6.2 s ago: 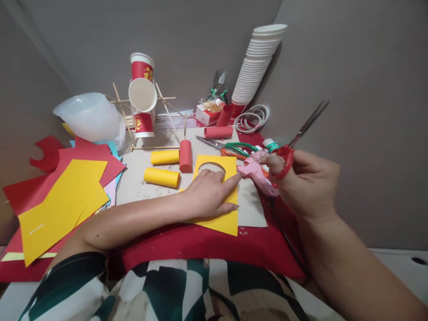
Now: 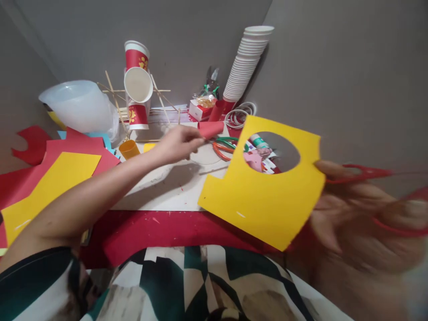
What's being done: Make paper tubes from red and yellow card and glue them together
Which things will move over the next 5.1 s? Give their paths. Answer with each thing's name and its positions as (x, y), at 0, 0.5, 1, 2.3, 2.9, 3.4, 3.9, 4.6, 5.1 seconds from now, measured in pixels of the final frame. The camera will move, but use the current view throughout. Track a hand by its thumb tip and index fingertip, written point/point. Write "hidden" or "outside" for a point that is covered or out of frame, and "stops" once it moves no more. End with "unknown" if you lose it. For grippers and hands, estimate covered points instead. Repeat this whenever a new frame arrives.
small red-handled scissors: hidden (279, 170) (203, 164) (216, 169) (218, 171) (234, 170) (236, 171) (234, 167) (286, 157)
yellow card with a round hole: hidden (210, 199) (172, 198) (163, 199) stops
yellow paper tube: (130, 151) (131, 157) hidden (180, 169) (183, 172) (183, 187) (180, 178) stops
left hand: (203, 142)/(202, 150) (145, 160)/(123, 123) unknown

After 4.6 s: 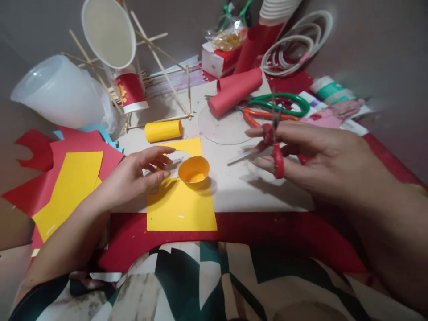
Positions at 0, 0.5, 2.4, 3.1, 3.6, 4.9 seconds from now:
small red-handled scissors: (275, 143) outside (101, 166) stops
yellow paper tube: (194, 173) (194, 173) (194, 173) (189, 179) (157, 151) (196, 186)
pink hot glue gun: (331, 119) (331, 119) (311, 130) (393, 151) (254, 150) (277, 161)
left hand: (171, 176)/(176, 153) (130, 216)/(127, 167) (122, 150)/(115, 139) (203, 198)/(205, 169) (155, 145)/(166, 142) (181, 196)/(185, 175)
right hand: (250, 159)/(250, 148) (302, 180)/(313, 185) (307, 143)/(324, 108) (402, 158)/(316, 159) (205, 168)/(223, 167) (230, 192)/(246, 191)

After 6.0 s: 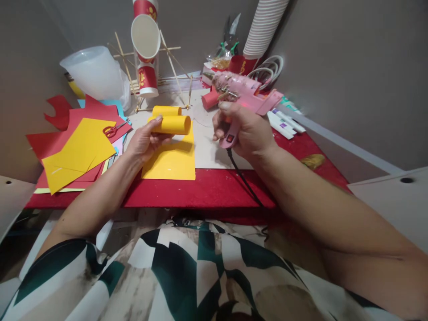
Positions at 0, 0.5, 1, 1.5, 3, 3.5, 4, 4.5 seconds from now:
yellow paper tube: (171, 126) (176, 133) (183, 133) (185, 128) (196, 136) (175, 123) (163, 122) (168, 132)
pink hot glue gun: (242, 95) (234, 97) (236, 99) (241, 95) (223, 107) (227, 104) (224, 108) (221, 116)
left hand: (163, 115)/(162, 120) (182, 134)/(171, 137) (191, 141)/(185, 124) (201, 136)/(186, 108) (193, 152)/(189, 117) (184, 131)/(177, 118) (161, 116)/(158, 107) (164, 122)/(160, 126)
right hand: (217, 101)/(221, 117) (213, 102)/(217, 121) (210, 105)/(218, 123) (214, 103)/(221, 122) (207, 113)/(213, 124) (206, 114)/(212, 126) (199, 118)/(209, 134) (192, 127)/(204, 139)

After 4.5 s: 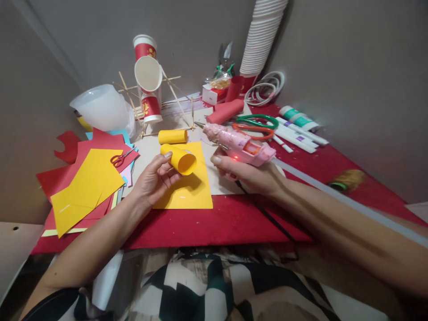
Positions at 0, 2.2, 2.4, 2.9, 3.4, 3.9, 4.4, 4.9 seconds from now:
pink hot glue gun: (239, 144) hidden (234, 159) (231, 158) (230, 163) (228, 163) (230, 172) (232, 177)
left hand: (175, 153)/(170, 155) (185, 160)/(180, 146) (184, 160)/(180, 144) (184, 162)/(185, 147) (182, 163)/(185, 147) (184, 164)/(184, 146) (183, 167)/(186, 149) (184, 168)/(188, 150)

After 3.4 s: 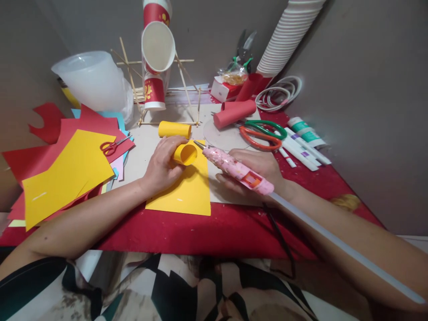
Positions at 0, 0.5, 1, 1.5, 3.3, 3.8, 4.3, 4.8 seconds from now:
pink hot glue gun: (237, 171) (236, 171) (238, 182) (238, 187) hidden hidden (237, 185) (237, 180)
left hand: (182, 162)/(189, 144) (184, 163)/(188, 143) (182, 166)/(190, 147) (184, 166)/(191, 148) (185, 168)/(191, 148) (186, 168)/(191, 148) (187, 169)/(192, 147) (184, 167)/(191, 146)
right hand: (215, 174)/(223, 174) (214, 176)/(219, 175) (215, 182)/(216, 181) (219, 184)/(221, 185) unknown

